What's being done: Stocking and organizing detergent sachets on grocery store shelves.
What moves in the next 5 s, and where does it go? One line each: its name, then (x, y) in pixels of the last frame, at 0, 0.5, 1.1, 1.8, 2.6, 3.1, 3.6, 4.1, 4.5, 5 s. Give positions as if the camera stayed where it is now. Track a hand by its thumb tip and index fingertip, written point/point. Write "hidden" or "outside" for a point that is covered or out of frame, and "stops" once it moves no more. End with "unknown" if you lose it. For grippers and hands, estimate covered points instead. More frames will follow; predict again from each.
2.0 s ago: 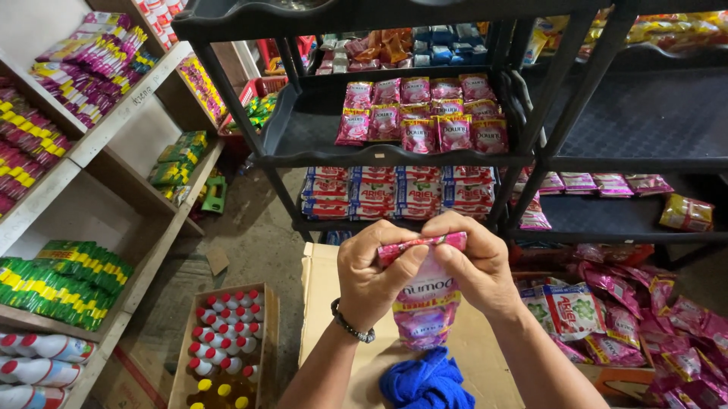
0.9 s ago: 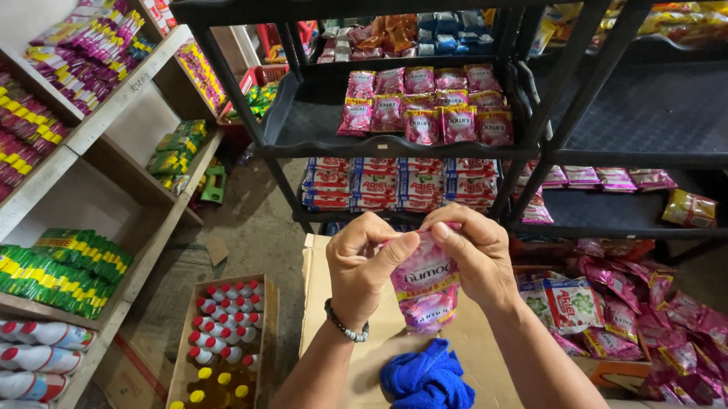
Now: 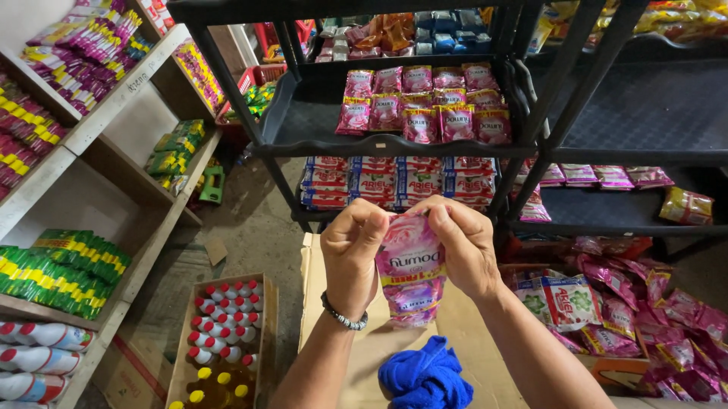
pink Downy sachet strip: (412, 269) (424, 251) (403, 233) (409, 233) (408, 234) (404, 234) (410, 222) (417, 252) (414, 251) (416, 244)
left hand: (387, 216)/(389, 235) (400, 268)/(423, 257) (379, 250)/(401, 242) (383, 243)/(402, 220) (379, 220)/(393, 216) (371, 218)/(385, 219) (400, 251)/(419, 239) (399, 283)/(418, 272) (393, 281)/(411, 266) (401, 281)/(411, 283)
right hand: (432, 209)/(408, 222) (445, 177)/(420, 184) (432, 244)/(423, 232) (439, 231)/(429, 232) (432, 229)/(420, 231) (433, 236)/(415, 238) (440, 203)/(428, 207) (442, 190)/(429, 191) (440, 180)/(428, 184) (441, 175)/(431, 178)

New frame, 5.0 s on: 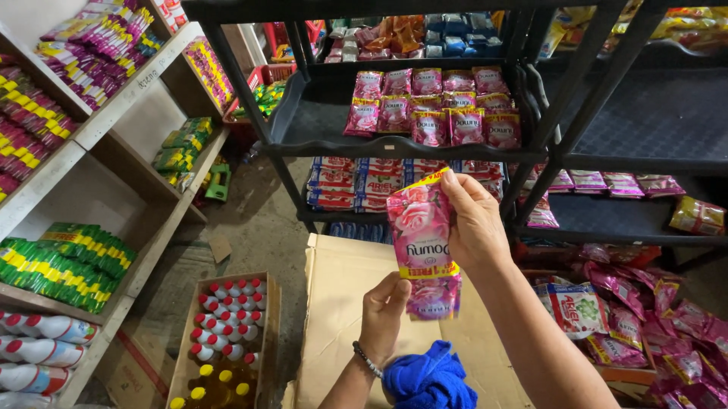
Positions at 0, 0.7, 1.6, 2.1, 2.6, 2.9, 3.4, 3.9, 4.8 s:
pink Downy sachet strip: (424, 248) (411, 252) (405, 265) (406, 260) (405, 263) (418, 260) (407, 261) (382, 292) (407, 253)
left hand: (408, 285)/(418, 286) (386, 257)/(399, 266) (387, 254)/(391, 259) (385, 252)/(391, 254) (380, 249)/(388, 257) (391, 253)/(392, 252) (377, 238)/(381, 231) (362, 226)/(372, 228) (364, 238)/(397, 221)
right hand: (451, 178)/(441, 180) (426, 227)/(415, 200) (434, 243)/(435, 211) (443, 244)/(452, 214) (434, 251)/(429, 244) (442, 243)/(441, 235) (444, 251)/(443, 238) (431, 267)/(385, 280) (415, 262)/(419, 228)

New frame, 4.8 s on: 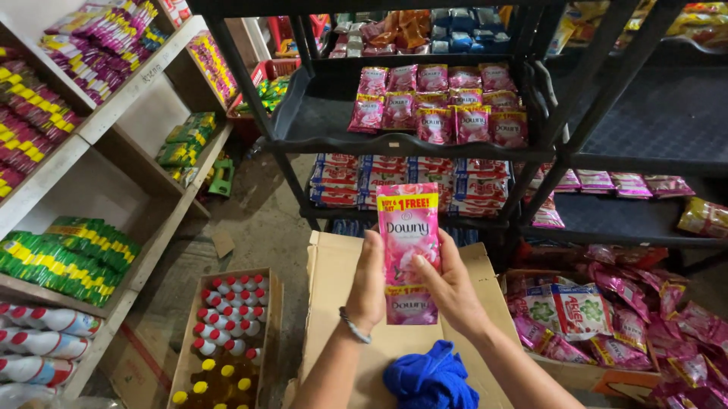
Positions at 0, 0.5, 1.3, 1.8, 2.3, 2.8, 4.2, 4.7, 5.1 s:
pink Downy sachet strip: (409, 250) (407, 252) (404, 251) (365, 210) (330, 124) (325, 77) (337, 98) (338, 90) (341, 90)
left hand: (366, 235)/(399, 218) (377, 240)/(388, 223) (394, 240)/(393, 226) (349, 208)/(350, 194) (316, 120)/(318, 115) (319, 65)/(315, 63) (330, 108)/(336, 102) (340, 103)/(335, 91) (341, 108)/(337, 94)
right hand: (417, 260)/(421, 226) (421, 258)/(415, 232) (418, 241)/(413, 224) (368, 196)/(375, 178) (342, 122)/(351, 110) (335, 70)/(341, 71) (332, 135)/(326, 126) (336, 120)/(338, 120) (342, 120)/(344, 121)

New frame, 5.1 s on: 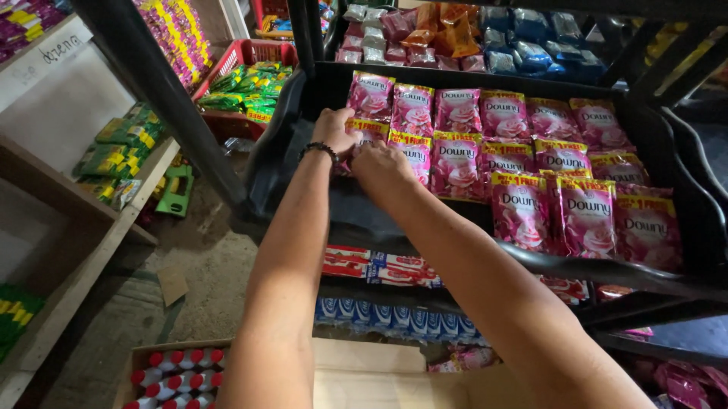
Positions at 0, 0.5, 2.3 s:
pink Downy sachet strip: (366, 118) (363, 123) (353, 162)
left hand: (358, 135)/(353, 115) (360, 120)/(341, 98) outside
right hand: (365, 163)/(366, 163) (367, 157)/(365, 158) outside/(429, 406)

